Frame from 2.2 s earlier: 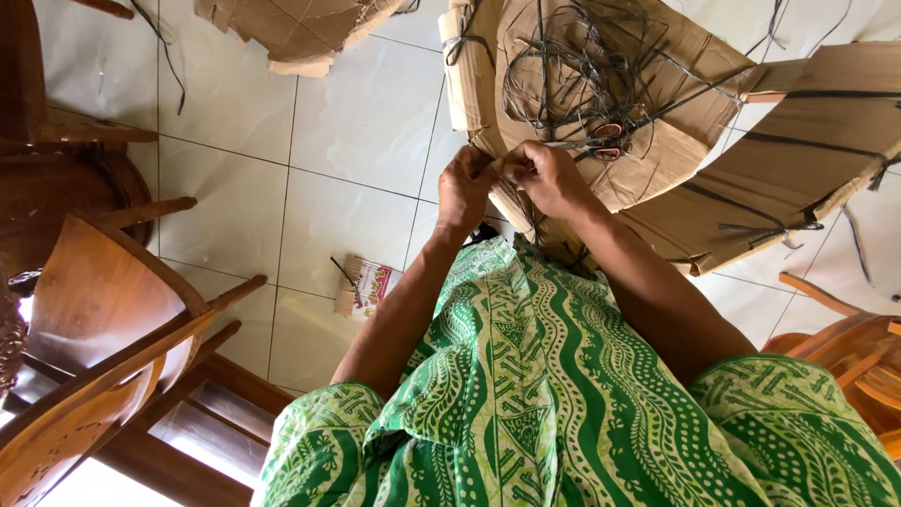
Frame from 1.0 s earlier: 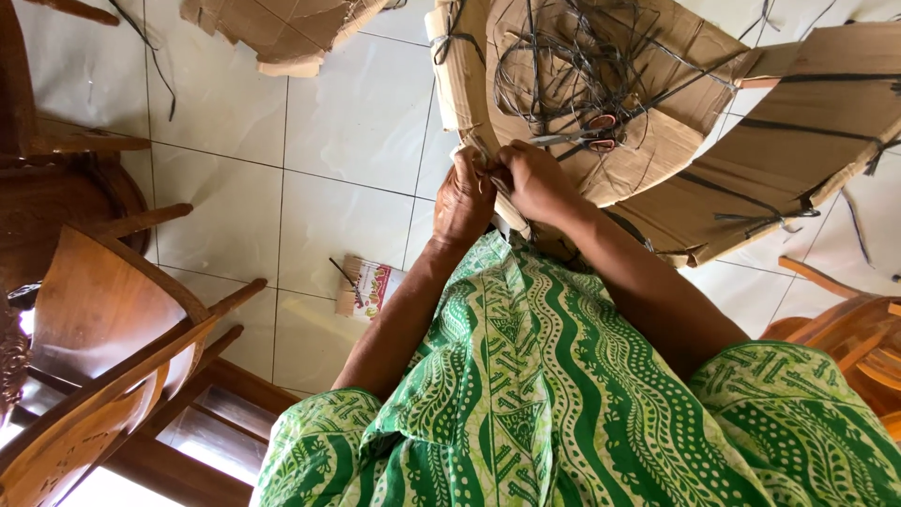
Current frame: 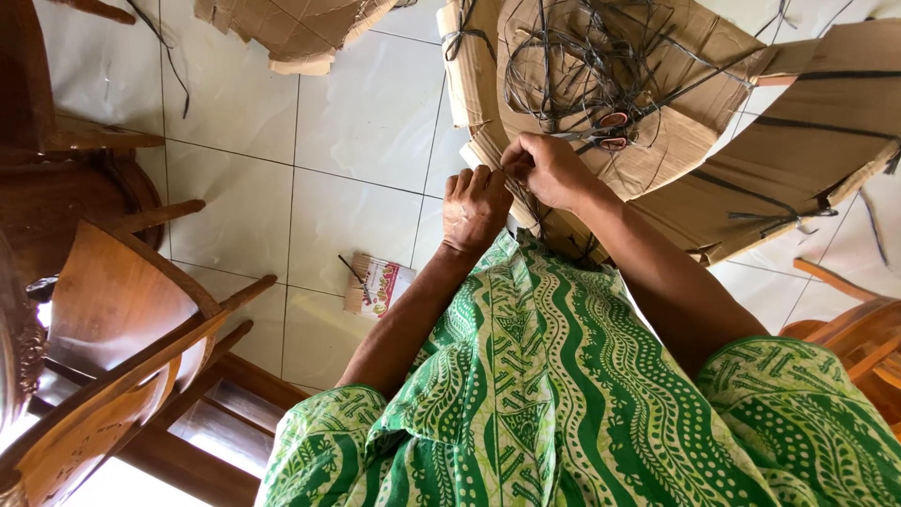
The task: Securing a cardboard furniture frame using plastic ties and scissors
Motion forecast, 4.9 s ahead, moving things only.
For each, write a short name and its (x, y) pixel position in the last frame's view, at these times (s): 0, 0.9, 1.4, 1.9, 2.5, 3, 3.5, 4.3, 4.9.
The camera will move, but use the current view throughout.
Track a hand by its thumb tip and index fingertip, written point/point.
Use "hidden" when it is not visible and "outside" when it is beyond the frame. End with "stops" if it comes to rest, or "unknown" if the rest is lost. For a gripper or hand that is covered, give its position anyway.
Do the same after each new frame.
long black plastic tie: hidden hidden hidden hidden (586, 24) outside outside (646, 308) (705, 291)
left hand: (501, 182)/(497, 183) (506, 169)/(466, 141) (483, 137)/(438, 109) (488, 132)/(452, 113) (487, 133)/(450, 116) (488, 133)/(453, 120) (497, 129)/(440, 120) (588, 243)/(610, 228) (677, 319)/(673, 259)
right hand: (507, 171)/(505, 163) (524, 176)/(524, 149) (580, 183)/(570, 174) (658, 113)/(649, 111) (587, 8)/outside outside outside (688, 309)/(668, 296) (705, 319)/(675, 309)

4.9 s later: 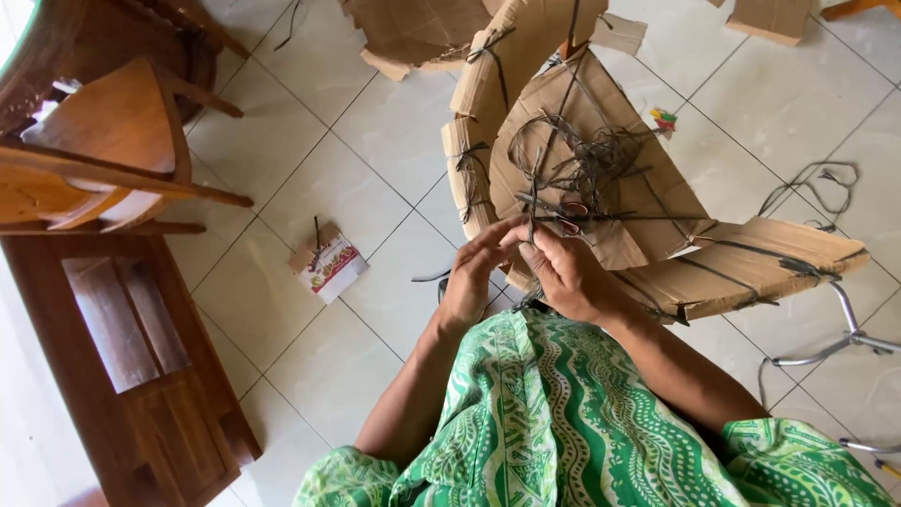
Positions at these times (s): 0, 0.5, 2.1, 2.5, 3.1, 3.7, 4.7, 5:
long black plastic tie: (529, 237) (518, 215) (518, 193) (537, 212) (357, 259) (342, 170) outside outside
left hand: (501, 249)/(524, 216) (500, 221)/(510, 225) (279, 213)/(289, 236) (275, 239)/(283, 261) (369, 250)/(364, 271) (325, 164)/(325, 172) outside outside
right hand: (516, 245)/(503, 239) (542, 229)/(542, 202) unknown

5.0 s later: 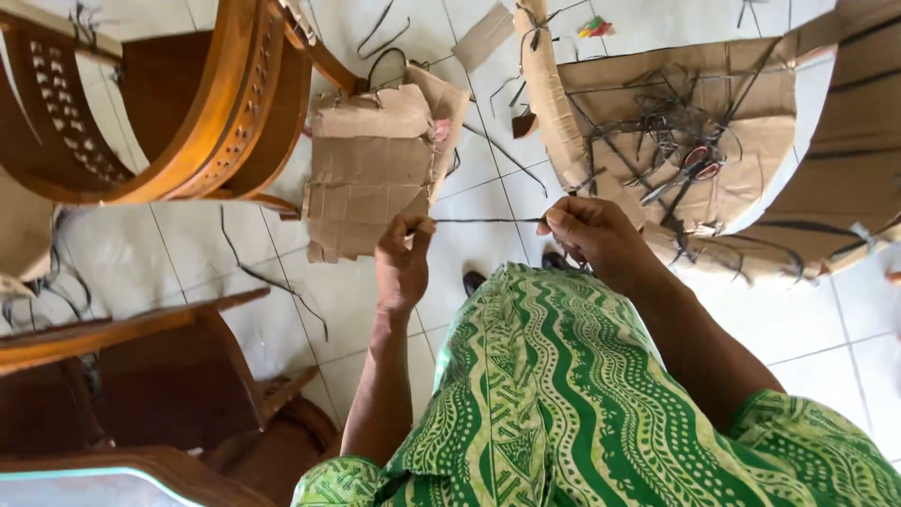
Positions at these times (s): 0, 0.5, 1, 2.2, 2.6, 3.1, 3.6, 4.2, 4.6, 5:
long black plastic tie: (486, 220) (521, 224) (544, 189) (531, 181) (536, 178) (531, 187) (532, 207) (550, 187) (538, 189) (537, 205)
left hand: (430, 224)/(433, 224) (514, 218)/(513, 208) (543, 195)/(545, 189) (525, 187)/(535, 187) (535, 196)/(528, 184) (531, 194)/(528, 185) (517, 194)/(516, 191) (526, 219)/(524, 199) (496, 208)/(502, 213) (510, 205)/(506, 205)
right hand: (551, 213)/(546, 233) (528, 210)/(528, 230) (564, 208)/(540, 166) (557, 204)/(549, 193) (545, 193)/(536, 188) (547, 200)/(538, 196) (560, 204)/(560, 212) (573, 174)/(557, 184) (590, 162)/(580, 190) (578, 194)/(570, 213)

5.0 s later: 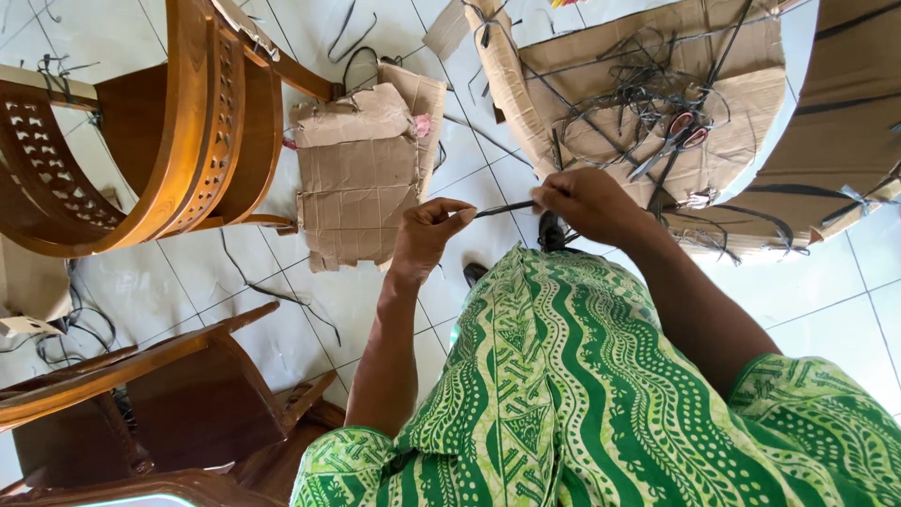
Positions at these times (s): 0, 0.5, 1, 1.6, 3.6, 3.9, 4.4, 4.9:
long black plastic tie: (504, 210) (515, 177) (486, 192) (508, 202) (515, 190) (490, 178) (452, 239) (490, 232)
left hand: (477, 212)/(474, 213) (491, 205)/(488, 206) (497, 203)/(498, 210) (505, 197)/(522, 203) (448, 214)/(453, 216) (382, 199)/(388, 211) (425, 229)/(430, 237) (418, 265)/(421, 274)
right hand: (543, 195)/(538, 214) (541, 188)/(515, 164) (509, 222)/(479, 180) (531, 207)/(526, 210) (629, 143)/(610, 159) (653, 136)/(652, 153) (462, 253)/(464, 230) (587, 183)/(584, 191)

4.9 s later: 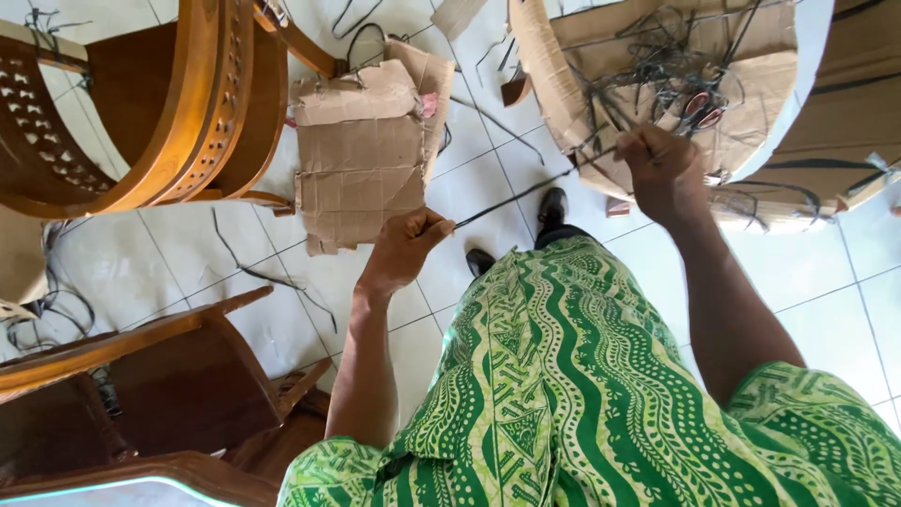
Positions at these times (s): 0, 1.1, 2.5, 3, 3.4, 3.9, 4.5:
long black plastic tie: (524, 194) (609, 77) (502, 92) (566, 52) (562, 55) (564, 24) (585, 53)
left hand: (452, 225)/(453, 236) (491, 151)/(496, 156) (441, 104)/(457, 110) (524, 64)/(529, 62) (556, 79)/(564, 75) (558, 39)/(562, 47) (550, 58)/(551, 63)
right hand: (622, 147)/(618, 156) (625, 76)/(621, 80) (633, 67)/(646, 86) (624, 66)/(630, 79) (563, 65)/(570, 70) (578, 14)/(586, 24) (648, 34)/(648, 28)

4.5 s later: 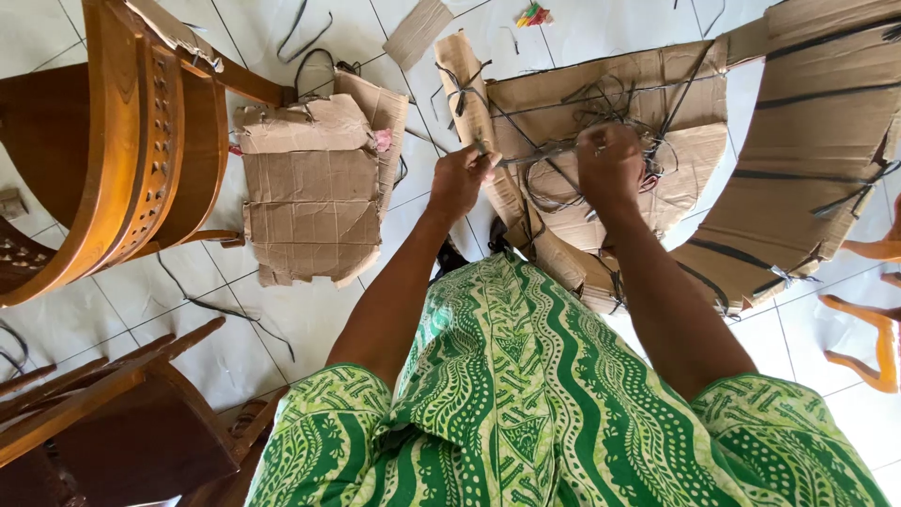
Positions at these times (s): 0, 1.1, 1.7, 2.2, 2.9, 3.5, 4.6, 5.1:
long black plastic tie: (524, 156) (486, 169) (491, 186) (488, 186) (486, 182) (484, 201) (511, 179) (515, 162)
left hand: (490, 158)/(493, 160) (478, 151)/(474, 167) (497, 195)/(483, 182) (479, 187)/(487, 200) (493, 200)/(477, 178) (446, 219)/(446, 226) (486, 178)/(496, 176) (508, 180)/(503, 173)
right hand: (582, 146)/(581, 141) (498, 180)/(478, 169) (494, 191)/(495, 192) (499, 185)/(499, 186) (498, 184)/(497, 185) (496, 184)/(496, 183) (549, 180)/(553, 182) (544, 159)/(538, 166)

